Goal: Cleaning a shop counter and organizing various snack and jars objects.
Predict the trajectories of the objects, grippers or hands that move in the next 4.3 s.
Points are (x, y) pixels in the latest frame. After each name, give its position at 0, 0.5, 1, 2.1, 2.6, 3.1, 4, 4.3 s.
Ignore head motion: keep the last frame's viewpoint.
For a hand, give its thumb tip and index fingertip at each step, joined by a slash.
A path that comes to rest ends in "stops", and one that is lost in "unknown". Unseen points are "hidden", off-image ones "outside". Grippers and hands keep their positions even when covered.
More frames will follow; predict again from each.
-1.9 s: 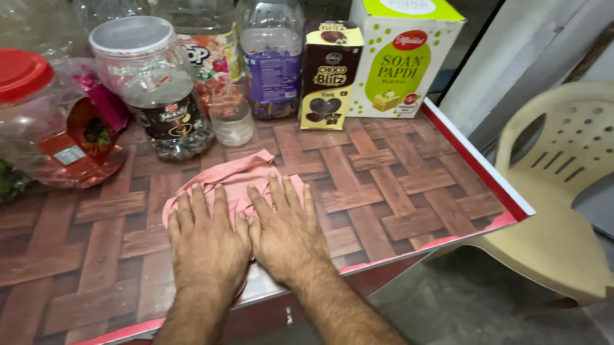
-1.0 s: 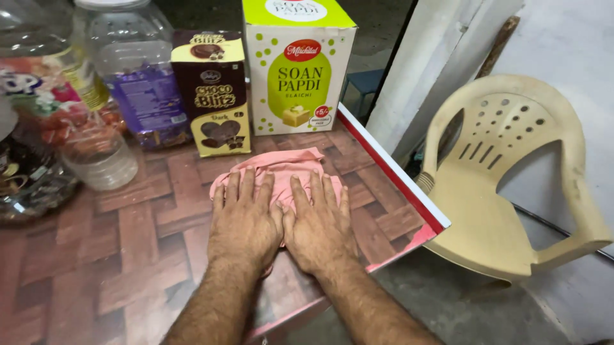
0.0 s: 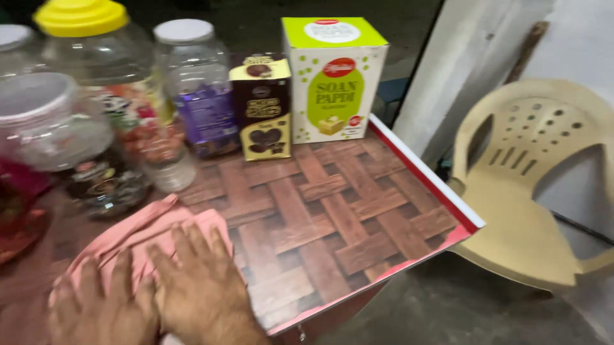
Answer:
pink cleaning cloth: (144, 251) (239, 244) (223, 179) (267, 238) (338, 193) (321, 162) (48, 288) outside
left hand: (149, 276)/(121, 253) (242, 277)/(224, 232) (224, 191)/(207, 167) (275, 270)/(254, 229) (343, 217)/(328, 182) (323, 182)/(304, 155) (49, 313)/(1, 280) outside
right hand: (156, 278)/(160, 241) (251, 282)/(254, 234) (229, 195)/(233, 165) (280, 273)/(278, 235) (346, 220)/(348, 189) (329, 184)/(332, 163) (58, 314)/(67, 267) outside/(14, 312)

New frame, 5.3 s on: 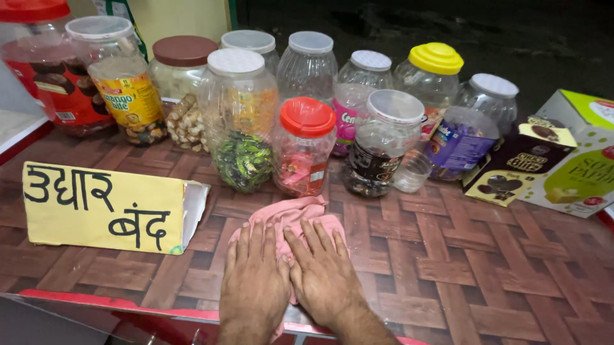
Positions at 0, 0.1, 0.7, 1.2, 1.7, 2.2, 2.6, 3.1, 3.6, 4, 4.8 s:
pink cleaning cloth: (285, 233) (283, 230) (287, 221) (320, 230) (412, 250) (412, 238) (346, 236) (289, 248) (268, 266) (215, 290) outside
left hand: (283, 259)/(269, 221) (282, 250)/(267, 211) (286, 233)/(274, 197) (319, 260)/(305, 223) (410, 278)/(398, 238) (412, 266)/(399, 229) (345, 263)/(328, 225) (285, 275)/(273, 239) (263, 298)/(256, 263) (204, 332)/(197, 299) (65, 255)/(56, 235)
right hand: (289, 264)/(289, 229) (287, 254)/(287, 222) (291, 239)/(293, 212) (326, 263)/(327, 231) (415, 284)/(416, 247) (418, 271)/(418, 238) (349, 268)/(355, 234) (289, 280)/(302, 246) (266, 306)/(279, 271) outside/(212, 296) (132, 310)/(116, 325)

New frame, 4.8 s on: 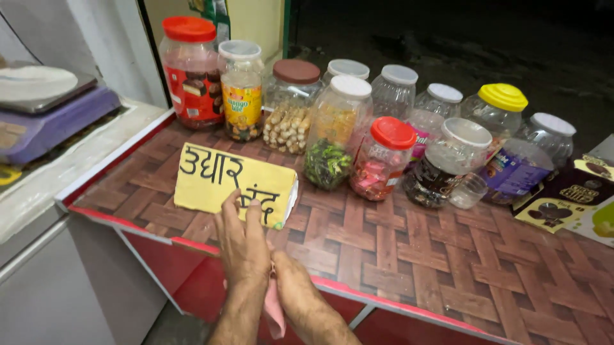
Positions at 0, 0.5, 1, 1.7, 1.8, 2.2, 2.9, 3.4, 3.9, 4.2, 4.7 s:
pink cleaning cloth: (272, 302) (300, 216) (306, 221) (320, 216) (323, 212) (325, 208) (325, 212) (307, 230) (271, 231) (275, 230) (375, 235)
left hand: (255, 204)/(237, 193) (291, 220)/(287, 211) (320, 244)/(321, 235) (327, 242)/(326, 218) (329, 236)/(329, 212) (331, 220)/(330, 198) (332, 224)/(329, 205) (316, 253)/(313, 231) (281, 252)/(275, 227) (285, 254)/(279, 228) (387, 259)/(381, 233)
right hand: (277, 252)/(257, 264) (299, 233)/(302, 221) (329, 249)/(332, 226) (332, 248)/(336, 224) (333, 244)/(338, 218) (330, 239)/(337, 208) (334, 240)/(339, 212) (319, 273)/(320, 242) (287, 264)/(287, 234) (292, 265)/(290, 233) (392, 267)/(393, 240)

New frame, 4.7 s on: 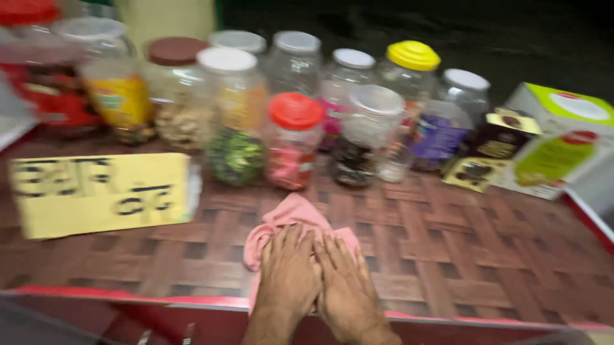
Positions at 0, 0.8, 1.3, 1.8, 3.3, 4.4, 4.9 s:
pink cleaning cloth: (298, 235) (421, 182) (429, 184) (531, 198) (559, 196) (576, 218) (509, 235)
left hand: (315, 261)/(307, 231) (422, 200)/(422, 178) (433, 198)/(428, 178) (536, 214)/(529, 192) (568, 215)/(559, 190) (569, 240)/(569, 211) (515, 274)/(523, 247)
right hand: (319, 271)/(319, 238) (421, 215)/(430, 187) (436, 216)/(439, 187) (539, 226)/(544, 202) (562, 218)/(572, 199) (584, 243)/(587, 217) (520, 264)/(533, 239)

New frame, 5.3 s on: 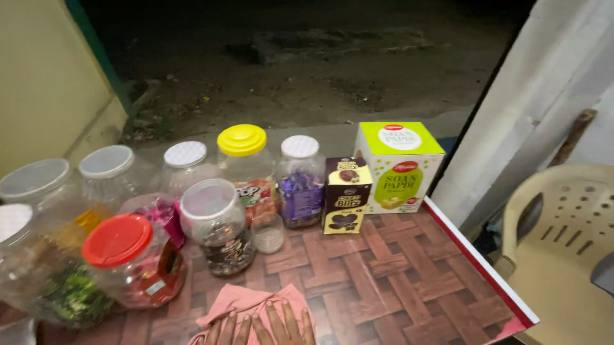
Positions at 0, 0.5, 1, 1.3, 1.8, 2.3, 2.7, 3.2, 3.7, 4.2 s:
pink cleaning cloth: (320, 303) (276, 318) (287, 324) (286, 320) (277, 315) (278, 312) (280, 304) (276, 297) outside (227, 327)

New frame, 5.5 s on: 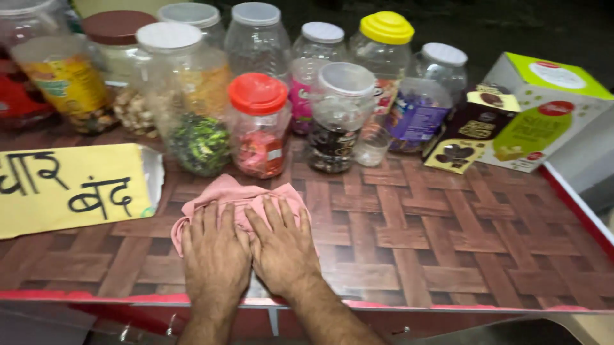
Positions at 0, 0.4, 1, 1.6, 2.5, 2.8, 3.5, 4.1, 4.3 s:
pink cleaning cloth: (240, 211) (238, 212) (277, 234) (272, 239) outside outside outside outside outside
left hand: (245, 231)/(231, 205) (240, 235)/(226, 206) (281, 266)/(274, 227) (269, 278)/(268, 242) outside outside outside outside outside
right hand: (251, 238)/(251, 207) (248, 242)/(247, 211) (291, 272)/(291, 235) (274, 280)/(281, 238) outside outside unknown

